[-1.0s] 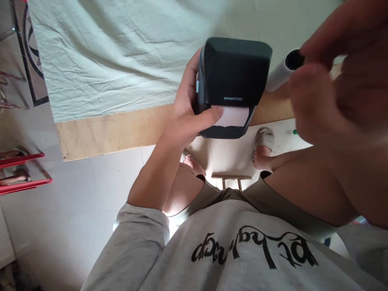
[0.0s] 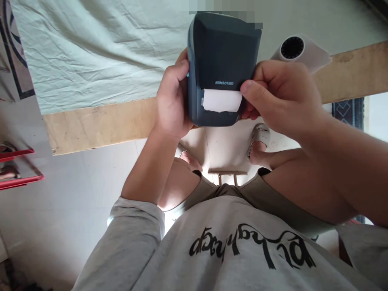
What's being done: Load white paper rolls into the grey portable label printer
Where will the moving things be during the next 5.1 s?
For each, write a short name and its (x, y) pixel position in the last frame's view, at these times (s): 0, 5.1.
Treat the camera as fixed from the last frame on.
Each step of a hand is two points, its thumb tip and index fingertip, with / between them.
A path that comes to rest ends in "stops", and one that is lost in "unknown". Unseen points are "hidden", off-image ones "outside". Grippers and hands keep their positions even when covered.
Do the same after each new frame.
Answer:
thick white paper roll: (222, 99) outside
left hand: (189, 60)/(219, 58) (201, 60)/(211, 56)

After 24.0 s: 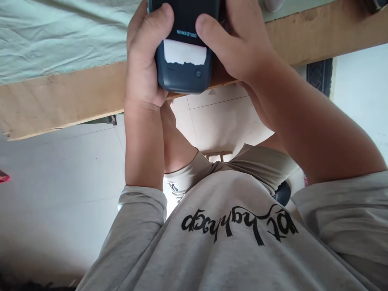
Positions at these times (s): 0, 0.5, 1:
grey portable label printer: (185, 36) (188, 23) (181, 13)

